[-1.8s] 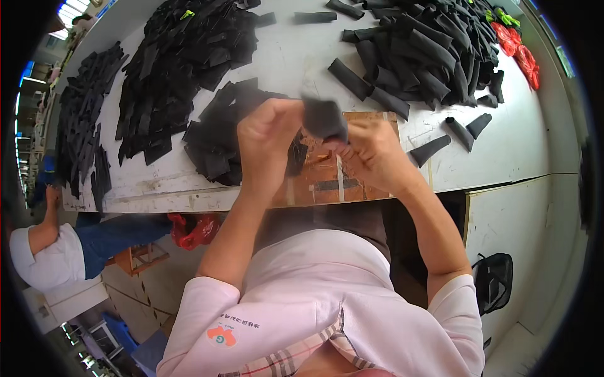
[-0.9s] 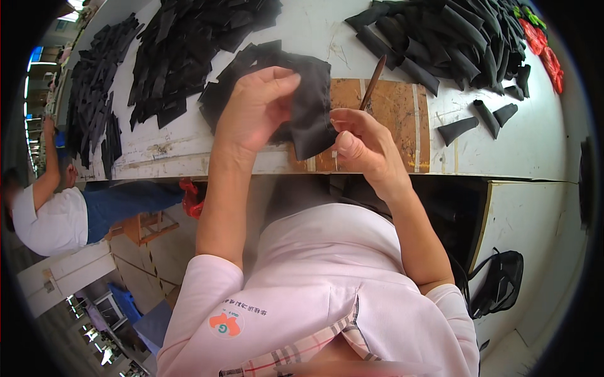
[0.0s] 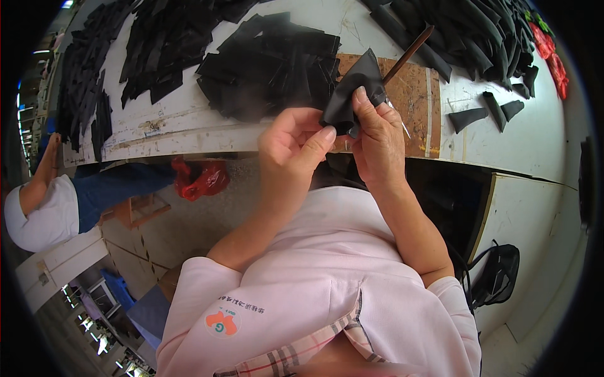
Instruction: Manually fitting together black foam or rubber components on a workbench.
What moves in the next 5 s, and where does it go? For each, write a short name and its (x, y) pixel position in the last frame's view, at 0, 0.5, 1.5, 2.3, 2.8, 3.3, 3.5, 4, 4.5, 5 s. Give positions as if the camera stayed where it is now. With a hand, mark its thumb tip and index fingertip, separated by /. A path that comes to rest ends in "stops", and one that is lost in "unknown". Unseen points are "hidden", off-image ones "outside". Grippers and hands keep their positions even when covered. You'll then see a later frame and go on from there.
black fabric sleeve: (355, 94) (352, 97) (349, 117) (450, 63) (422, 53) (409, 63) (399, 44) (410, 69) (406, 64) (383, 56)
left hand: (326, 127)/(326, 114) (333, 126)/(327, 120) (332, 122)/(327, 98) (432, 59)/(449, 11) (386, 36)/(413, 23) (399, 63)/(404, 36) (394, 55)/(396, 37) (426, 80)/(417, 67) (424, 63)/(420, 51) (357, 27)/(368, 22)
right hand: (362, 88)/(349, 109) (330, 145)/(348, 117) (358, 113)/(356, 123) (472, 22)/(453, 54) (412, 29)/(402, 57) (407, 50)/(392, 70) (404, 68)/(411, 50) (385, 86)/(390, 82) (383, 88)/(384, 86) (376, 87)/(383, 91)

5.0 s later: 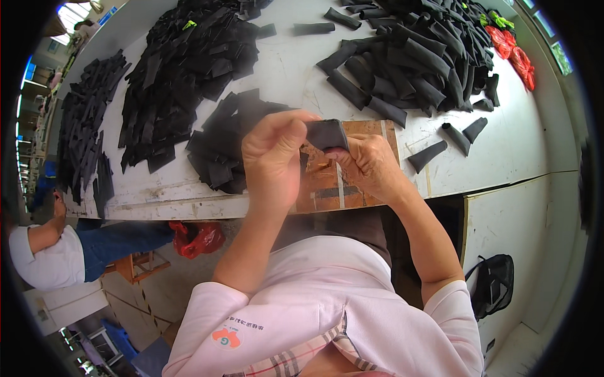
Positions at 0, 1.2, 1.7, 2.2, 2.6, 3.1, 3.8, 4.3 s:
black fabric sleeve: hidden (292, 142) (325, 166) (326, 177) (333, 181) (314, 172) (326, 179) (328, 176)
left hand: (296, 124)/(306, 115) (245, 136)/(254, 128) (282, 170)/(294, 169) (311, 179)/(315, 180) (313, 181)/(319, 180) (312, 181)/(310, 180) (321, 192)/(317, 179) (326, 177)/(324, 165)
right hand: (328, 158)/(336, 159) (331, 190)/(313, 183) (319, 174)/(323, 182) (336, 188)/(338, 180) (337, 191)/(338, 178) (329, 187)/(327, 179) (336, 173)/(329, 178) (339, 177)/(347, 183)

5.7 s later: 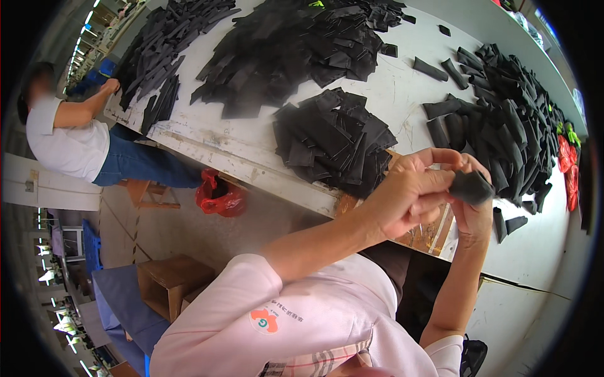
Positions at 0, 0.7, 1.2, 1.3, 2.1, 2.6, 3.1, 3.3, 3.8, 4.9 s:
black fabric sleeve: (470, 188) (437, 195) (443, 186) (442, 188) (437, 186) (427, 181) (426, 173) (437, 186) (428, 176) (432, 172)
left hand: (451, 171)/(457, 161) (422, 183)/(429, 176) (435, 171)/(438, 170) (439, 178)/(442, 174) (430, 184)/(431, 180) (422, 180)/(419, 177) (424, 175)/(418, 174) (432, 181)/(428, 180) (422, 179)/(420, 177) (424, 144)/(436, 151)
right hand: (465, 161)/(455, 171) (444, 178)/(433, 188) (423, 200)/(448, 184) (421, 203)/(440, 187) (416, 197)/(420, 196) (408, 200)/(420, 197) (418, 196)/(423, 197) (412, 200)/(414, 198) (413, 198)/(416, 197) (418, 193)/(428, 195)

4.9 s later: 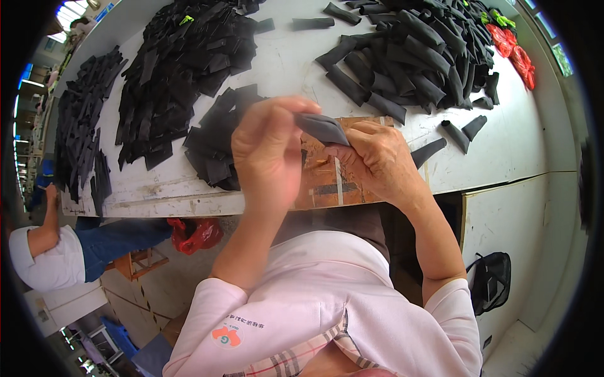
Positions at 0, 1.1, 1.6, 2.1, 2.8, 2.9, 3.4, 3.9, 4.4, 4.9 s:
black fabric sleeve: hidden (292, 98) (307, 170) (324, 185) (328, 179) (329, 178) (310, 171) (314, 157) (328, 188) (329, 182)
left hand: (277, 114)/(299, 111) (284, 106)/(283, 107) (272, 183)/(280, 175) (318, 198)/(311, 197) (305, 183)/(312, 180) (311, 182)/(315, 180) (323, 187)/(320, 186) (319, 190)/(316, 173) (316, 193)/(315, 168) (330, 180)/(328, 167)
right hand: (328, 154)/(344, 150) (355, 164)/(347, 181) (307, 175)/(301, 175) (324, 185)/(327, 179) (337, 188)/(339, 179) (338, 189)/(339, 178) (324, 196)/(327, 178) (331, 183)/(332, 183) (337, 175)/(335, 187) (332, 179)/(341, 177)

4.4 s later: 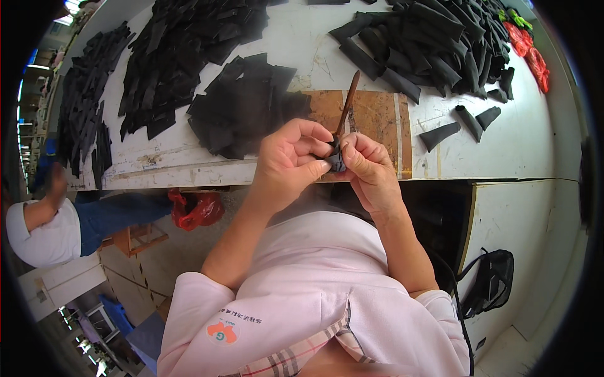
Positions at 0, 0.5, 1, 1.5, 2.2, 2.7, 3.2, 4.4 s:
black fabric sleeve: (336, 157) (338, 149) (338, 162) (354, 93) (346, 120) (340, 133) (347, 125) (361, 103)
pile of black fabric tubes: (433, 41) (433, 41) (433, 41) (433, 41) (438, 22) (431, 13) (436, 20) (436, 20)
left hand: (323, 162)/(323, 135) (340, 146)/(338, 132) (315, 149)/(343, 111) (331, 91)/(350, 72) (338, 112)/(339, 100) (338, 134)/(338, 107) (333, 128)/(340, 109) (368, 109)/(366, 105)
right hand: (347, 143)/(344, 158) (342, 145)/(352, 143) (363, 131)/(367, 140) (359, 74)/(357, 100) (403, 79)/(419, 43) outside (421, 74)/(393, 54) (351, 126)/(354, 127)

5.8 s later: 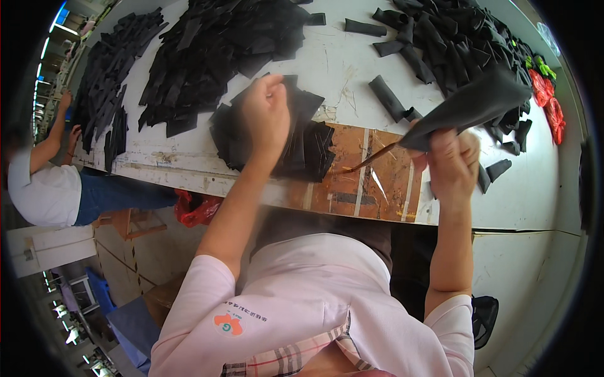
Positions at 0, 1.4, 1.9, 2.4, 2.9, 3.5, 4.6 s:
black fabric sleeve: hidden (229, 118) (313, 215) (329, 190) (331, 190) (333, 207) (399, 159)
left hand: (282, 86)/(279, 80) (228, 128)/(231, 129) (268, 182)/(296, 171) (313, 197)/(315, 192) (320, 193)/(320, 180) (320, 213)/(331, 186) (377, 157)/(380, 131)
right hand: (440, 132)/(417, 137) (305, 160)/(316, 150) (327, 208)/(332, 202) (336, 189)/(345, 176) (340, 189)/(344, 184) (343, 189)/(339, 201) (385, 130)/(379, 151)

